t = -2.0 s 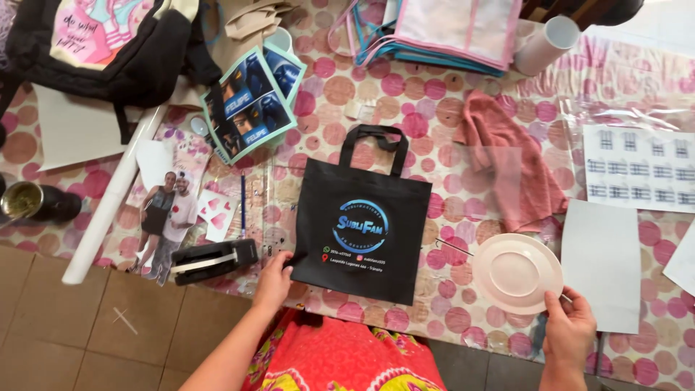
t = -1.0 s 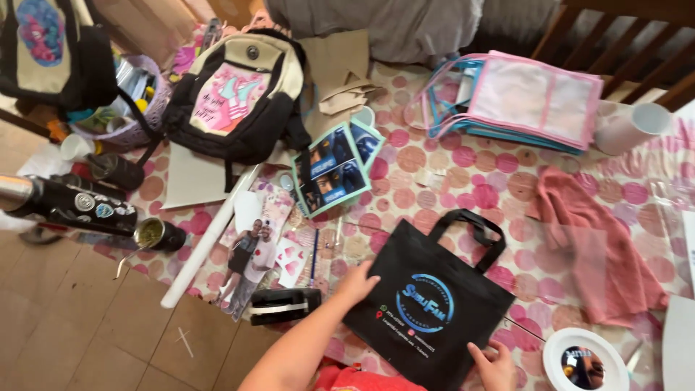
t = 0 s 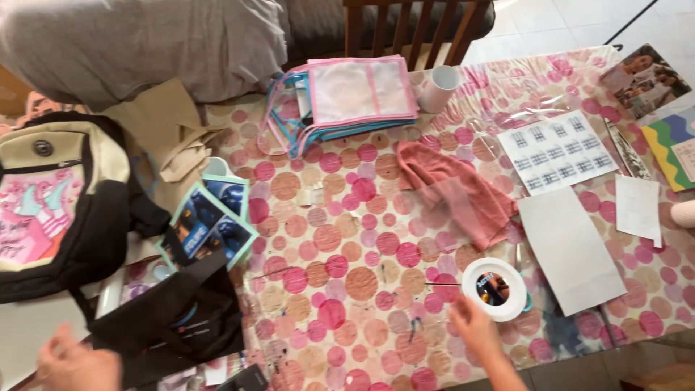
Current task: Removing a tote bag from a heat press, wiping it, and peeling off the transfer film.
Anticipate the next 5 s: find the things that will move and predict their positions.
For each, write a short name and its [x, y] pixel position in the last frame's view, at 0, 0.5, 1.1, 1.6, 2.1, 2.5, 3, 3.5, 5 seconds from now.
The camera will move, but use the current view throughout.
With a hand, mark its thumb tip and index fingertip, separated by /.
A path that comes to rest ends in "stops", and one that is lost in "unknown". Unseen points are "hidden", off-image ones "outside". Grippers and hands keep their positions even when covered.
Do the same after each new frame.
translucent transfer film: [453, 206] [433, 227] [485, 339] [436, 339] [441, 344] [442, 351] [453, 361] [433, 355] [391, 371]
large white paper sheet: [569, 250] [569, 250] [569, 250] [588, 239] [662, 287] [655, 287] stops
narrow translucent film piece: hidden hidden hidden hidden hidden hidden [580, 241] [448, 336] hidden
thin dark-edged strip: [442, 285] [442, 285] [442, 285] [442, 285] [442, 285] [442, 285] [442, 285] [442, 285] [403, 310]
left hand: [86, 351]/[65, 323] [415, 272]/[379, 251] [478, 334]/[473, 306] [431, 312]/[418, 323] [435, 318]/[438, 312] [431, 323]/[434, 315] [455, 329]/[465, 310] [443, 333]/[443, 318] [405, 351]/[411, 333]
right hand: [451, 310]/[454, 299] [451, 262]/[444, 265] [501, 331]/[483, 316] [604, 286]/[599, 263] [654, 332]/[658, 304] [550, 277]/[581, 263] [619, 276]/[615, 262] [467, 357]/[466, 347] [413, 333]/[415, 332]

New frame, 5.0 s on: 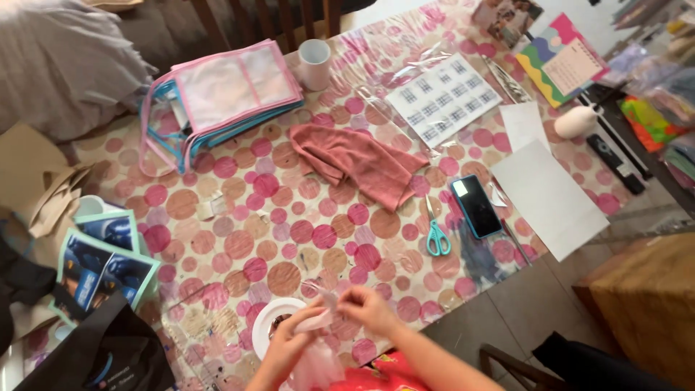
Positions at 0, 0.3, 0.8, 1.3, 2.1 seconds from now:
translucent transfer film: [315, 353] [330, 332] [345, 304] [374, 288] [435, 251]
thin dark-edged strip: [320, 291] [347, 316] [338, 278] [369, 262] hidden
pen with red cap: [515, 241] [515, 241] [535, 193] [542, 198] [542, 198]
left hand: [323, 329]/[328, 311] [327, 316]/[333, 302] [339, 289]/[328, 279] [372, 273]/[362, 263] [446, 252]/[439, 254]
right hand: [337, 309]/[339, 307] [428, 282]/[429, 263] [541, 208]/[540, 201] [484, 205]/[482, 193] [442, 253]/[434, 230]

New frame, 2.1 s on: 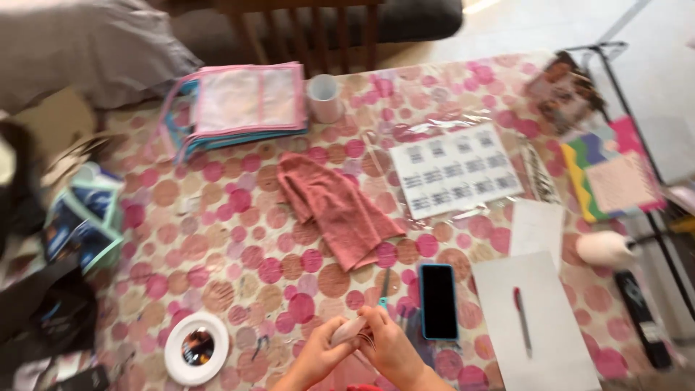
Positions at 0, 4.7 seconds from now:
translucent transfer film: [350, 335] outside
left hand: [359, 341]/[352, 339] outside

